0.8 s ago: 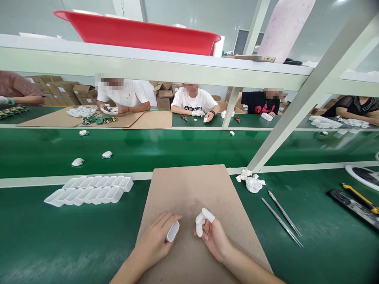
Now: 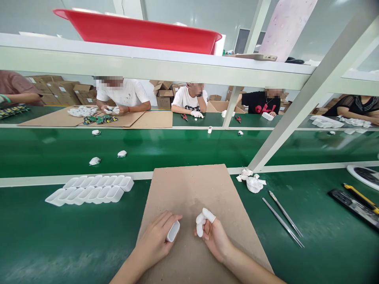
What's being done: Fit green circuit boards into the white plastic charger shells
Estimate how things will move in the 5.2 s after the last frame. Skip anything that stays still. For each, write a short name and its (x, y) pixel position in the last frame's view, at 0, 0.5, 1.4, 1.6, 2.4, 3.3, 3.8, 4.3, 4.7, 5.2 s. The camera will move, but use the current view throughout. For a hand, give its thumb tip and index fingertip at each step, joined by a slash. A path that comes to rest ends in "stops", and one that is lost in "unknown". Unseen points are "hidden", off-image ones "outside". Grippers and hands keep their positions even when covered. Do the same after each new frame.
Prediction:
white plastic charger shell: (174, 231) (173, 232) (173, 232) (173, 232) (177, 227) (177, 235) (183, 230) (179, 235) (183, 222) (188, 240)
green circuit board with white pad: (95, 161) (95, 161) (95, 161) (95, 161) (95, 161) (95, 161) (173, 194) (216, 221) (214, 219) (203, 237)
left hand: (172, 228)/(182, 220) (172, 228)/(182, 220) (172, 228)/(182, 220) (172, 227)/(182, 220) (172, 232)/(184, 218) (180, 235)/(182, 221) (187, 232)/(188, 218) (183, 232)/(188, 223) (185, 235)/(188, 213) (190, 246)/(192, 224)
right hand: (204, 208)/(198, 223) (204, 208)/(199, 223) (205, 208)/(198, 223) (205, 207)/(198, 223) (159, 153)/(161, 148) (156, 167)/(153, 159) (191, 184)/(190, 184) (230, 216)/(219, 205) (219, 222)/(209, 219) (204, 247)/(199, 222)

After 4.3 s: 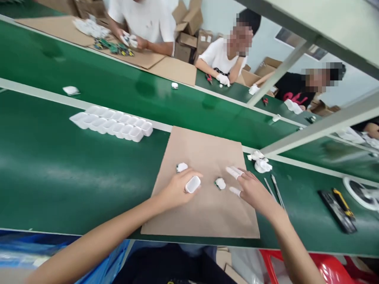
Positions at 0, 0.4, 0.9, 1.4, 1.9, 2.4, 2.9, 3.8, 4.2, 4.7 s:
white plastic charger shell: (192, 185) (197, 177) (202, 191) (202, 195) stops
green circuit board with white pad: (220, 184) (219, 182) (222, 193) (208, 198) (210, 196) (207, 197) (210, 195) (211, 200) (210, 199) (209, 195)
left hand: (197, 184)/(202, 179) (197, 186)/(203, 171) (201, 195)/(208, 181) (204, 199)/(211, 184) (207, 196)/(214, 182) (206, 198)/(214, 183) (207, 198)/(216, 181) (207, 202)/(215, 185) stops
right hand: (234, 184)/(226, 173) (223, 186)/(214, 181) (220, 199)/(224, 181) (206, 209)/(212, 191) (207, 206)/(215, 188) (207, 208)/(210, 193) (208, 203)/(214, 191) (213, 213)/(217, 197) (209, 209)/(214, 197) (208, 207)/(212, 191)

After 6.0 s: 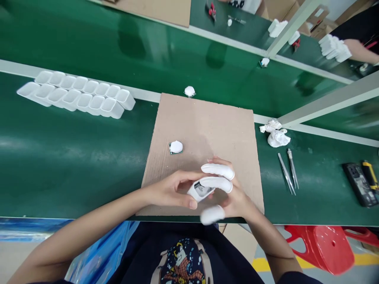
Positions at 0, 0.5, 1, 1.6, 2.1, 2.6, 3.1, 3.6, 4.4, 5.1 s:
white plastic charger shell: (200, 191) (200, 171) (202, 177) (198, 176) (196, 178) (192, 175) (187, 180) (196, 189) (195, 179) (187, 156)
green circuit board with white pad: (202, 189) (197, 180) (191, 179) (199, 177) (201, 177) (201, 175) (183, 179) (193, 190) (192, 179) (175, 149)
green circuit board with white pad: (190, 92) (202, 94) (208, 154) stops
left hand: (202, 210)/(218, 189) (197, 185)/(201, 166) (195, 181)/(197, 161) (192, 174)/(203, 160) (194, 177)/(202, 158) (195, 175)/(202, 154) (189, 204)/(194, 163) (196, 219)/(203, 179) (198, 202)/(197, 166) (164, 159)/(192, 156)
right hand: (203, 216)/(204, 186) (198, 93)/(200, 88) (208, 161)/(207, 148) (205, 170)/(201, 175) (206, 165)/(203, 175) (206, 167)/(201, 173) (214, 176)/(205, 164) (198, 209)/(185, 175) (207, 188)/(198, 169) (209, 196)/(214, 189)

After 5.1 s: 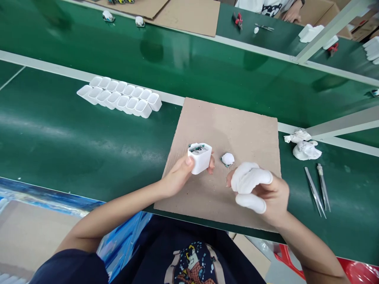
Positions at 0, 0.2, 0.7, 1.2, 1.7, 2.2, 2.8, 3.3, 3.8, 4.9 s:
white plastic charger shell: (200, 159) (206, 167) (207, 167) (242, 107) outside stops
white plastic charger shell: (155, 102) (155, 102) (155, 102) (155, 102) (152, 100) (205, 184) (205, 183) (209, 178) (213, 172) hidden
green circuit board with white pad: (200, 149) (206, 157) (207, 160) hidden hidden hidden hidden hidden hidden hidden
green circuit board with white pad: (227, 159) (227, 159) (227, 159) (227, 159) (227, 159) (228, 162) (230, 160) (254, 151) (259, 175) (253, 176)
left hand: (190, 158)/(214, 158) (195, 157)/(223, 166) (199, 169)/(218, 169) (188, 133)/(189, 124) (148, 106)/(155, 103) (191, 194)/(206, 191) (209, 190)/(214, 180) unknown
right hand: (232, 200)/(239, 194) (247, 183)/(241, 183) (231, 195)/(231, 170) (245, 109)/(245, 97) (232, 134)/(232, 120) (229, 163)/(228, 165) (230, 165)/(229, 162) (252, 163)/(244, 133) (253, 195)/(252, 158) (239, 195)/(249, 162)

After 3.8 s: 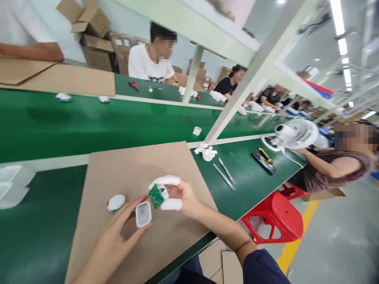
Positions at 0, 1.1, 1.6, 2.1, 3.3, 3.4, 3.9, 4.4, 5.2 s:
white plastic charger shell: (143, 214) hidden hidden hidden (140, 229) (140, 228) (140, 224) (144, 218) (141, 226)
green circuit board with white pad: (158, 195) (155, 198) (144, 223) (147, 221) (139, 229) (140, 227) (139, 222) (140, 217) (140, 223)
right hand: (158, 214)/(155, 184) (151, 222)/(152, 189) (137, 252)/(136, 223) (138, 251)/(144, 219) (145, 244)/(136, 223) (144, 244)/(138, 221) (141, 239)/(138, 216) (146, 248)/(139, 211) (156, 218)/(151, 216)

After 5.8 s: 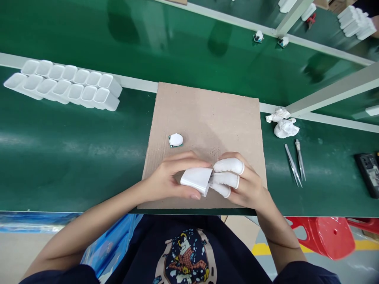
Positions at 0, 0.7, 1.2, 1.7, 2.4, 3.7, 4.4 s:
white plastic charger shell: (197, 181) (197, 180) (193, 173) (197, 173) (194, 173) (251, 76) (251, 76)
white plastic charger shell: (107, 99) (107, 99) (107, 99) (107, 99) (107, 99) (159, 155) (170, 163)
green circuit board with white pad: (176, 140) (176, 140) (176, 140) (176, 140) (176, 140) (186, 146) (194, 153)
green circuit board with white pad: (204, 180) (202, 182) (196, 175) (201, 173) (196, 174) hidden hidden
left hand: (206, 203)/(218, 167) (192, 197)/(213, 163) (184, 174)/(208, 162) (190, 169)/(211, 163) (191, 155)/(205, 159) (156, 159)/(158, 163) (175, 171)/(177, 158)
right hand: (212, 184)/(209, 182) (234, 161)/(245, 164) (220, 163)/(222, 155) (210, 181)/(204, 180) (193, 188)/(199, 166) (185, 150)/(187, 146) (197, 159)/(190, 153)

